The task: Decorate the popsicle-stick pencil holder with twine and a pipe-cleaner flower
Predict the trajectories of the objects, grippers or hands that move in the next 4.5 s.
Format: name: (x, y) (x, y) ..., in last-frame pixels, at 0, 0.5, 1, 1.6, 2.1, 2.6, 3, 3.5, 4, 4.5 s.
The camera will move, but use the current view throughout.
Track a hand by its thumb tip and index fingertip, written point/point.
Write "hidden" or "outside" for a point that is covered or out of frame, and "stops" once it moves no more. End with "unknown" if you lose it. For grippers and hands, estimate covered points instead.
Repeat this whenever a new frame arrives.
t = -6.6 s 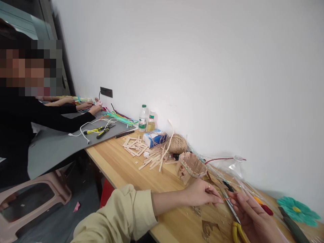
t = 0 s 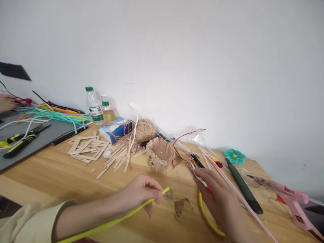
long yellow pipe cleaner: (114, 222) outside outside outside outside outside outside outside outside outside
left hand: (167, 194)/(162, 197) outside outside outside outside outside outside outside outside outside
right hand: (196, 180)/(190, 173) outside (197, 242)/(191, 240) outside/(193, 242) outside outside outside outside outside outside

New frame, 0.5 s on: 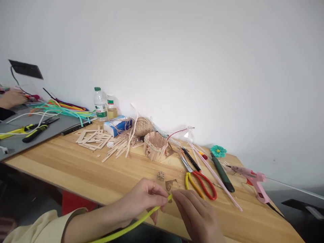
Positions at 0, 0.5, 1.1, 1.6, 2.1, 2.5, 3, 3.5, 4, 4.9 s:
long yellow pipe cleaner: (133, 226) (139, 220) (173, 191) (173, 197) (171, 225) (169, 203) (167, 201) (169, 197) (173, 200) (172, 201)
left hand: (173, 201)/(168, 204) (176, 193)/(171, 197) (168, 193)/(170, 200) (167, 195)/(170, 202) (170, 224)/(164, 228) (162, 203)/(164, 210) (160, 203)/(165, 208) (163, 200)/(167, 207) (166, 202)/(170, 209) (167, 202)/(170, 207)
right hand: (180, 202)/(171, 194) (178, 190)/(175, 189) (176, 196)/(175, 187) (173, 199)/(174, 194) (176, 223)/(174, 227) (173, 204)/(172, 201) (174, 204)/(169, 203) (175, 197)/(171, 196) (177, 194)/(172, 201) (175, 195)/(172, 203)

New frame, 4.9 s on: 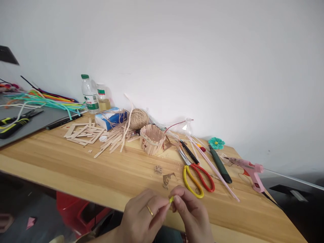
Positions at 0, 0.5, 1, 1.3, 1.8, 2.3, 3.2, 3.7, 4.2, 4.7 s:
long yellow pipe cleaner: (171, 200) (171, 194) (171, 194) (115, 202) (171, 185) (116, 189) (173, 180) (129, 178) (126, 169) (128, 178)
left hand: (165, 202)/(169, 208) (163, 195)/(168, 201) (163, 205)/(172, 195) (165, 194)/(172, 191) (168, 183)/(172, 190) (169, 183)/(172, 188) (167, 175)/(169, 183) (170, 176)/(174, 183) (169, 177)/(169, 185) (173, 177)/(173, 188)
right hand: (174, 194)/(171, 202) (179, 191)/(174, 190) (176, 193)/(172, 198) (178, 192)/(177, 201) (180, 183)/(175, 185) (176, 188)/(173, 196) (177, 181)/(175, 187) (178, 179)/(176, 186) (176, 178)/(174, 186) (183, 175)/(179, 183)

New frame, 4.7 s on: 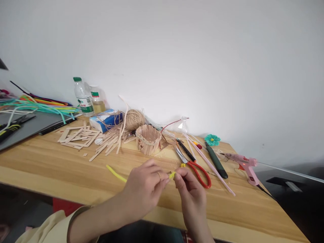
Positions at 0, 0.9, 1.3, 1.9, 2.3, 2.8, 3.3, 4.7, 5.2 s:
long yellow pipe cleaner: (123, 179) (120, 187) (156, 203) (159, 170) (169, 178) (169, 180) (164, 170) (212, 189) (167, 147)
left hand: (167, 175)/(168, 186) (170, 179)/(168, 193) (158, 165)/(160, 168) (156, 168)/(156, 165) (159, 174)/(162, 170) (157, 168)/(159, 169) (153, 164)/(157, 160) (169, 185)/(167, 186) (160, 169)/(157, 165)
right hand: (177, 172)/(174, 181) (181, 172)/(175, 172) (188, 172)/(185, 175) (163, 172)/(160, 175) (164, 171)/(162, 175) (164, 173)/(161, 176) (168, 172)/(165, 176) (172, 186)/(167, 189) (191, 172)/(193, 169)

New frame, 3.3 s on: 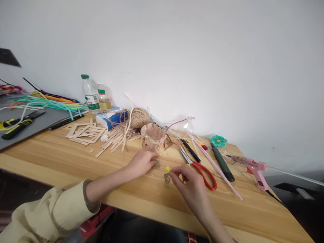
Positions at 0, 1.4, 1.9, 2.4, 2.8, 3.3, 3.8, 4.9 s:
long yellow pipe cleaner: (169, 169) (218, 192) (170, 146) (198, 137) (188, 127) (192, 139) (191, 138) (169, 145)
red and yellow scissors: (193, 165) (193, 165) (193, 167) (199, 166) (201, 180) (192, 184) (192, 184) (194, 176)
left hand: (157, 163)/(162, 159) (174, 185)/(172, 186) (166, 168)/(162, 164) (171, 161)/(167, 155) (176, 153)/(169, 151) (182, 161)/(175, 160) (182, 164)/(176, 161) (182, 166)/(177, 165)
right hand: (173, 171)/(170, 175) (177, 187)/(173, 189) (197, 173)/(198, 170) (199, 169)/(205, 168) (196, 192)/(195, 181) (185, 197)/(183, 190) (184, 193)/(187, 191) (198, 178)/(198, 173)

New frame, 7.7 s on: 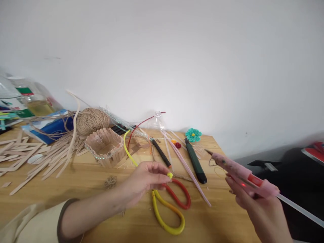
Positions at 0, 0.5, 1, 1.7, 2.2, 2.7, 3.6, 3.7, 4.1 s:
small yellow pipe-cleaner coil: (170, 175) (168, 177) (168, 178) (155, 172) (140, 156) (140, 157) (140, 159) (140, 159) (140, 153)
left hand: (175, 180)/(168, 174) (172, 180)/(168, 176) (168, 179)/(167, 177) (148, 173)/(155, 171) (139, 157)/(139, 157) (139, 158)/(139, 159) (140, 159)/(141, 159) (139, 157)/(142, 157) (137, 153)/(140, 154)

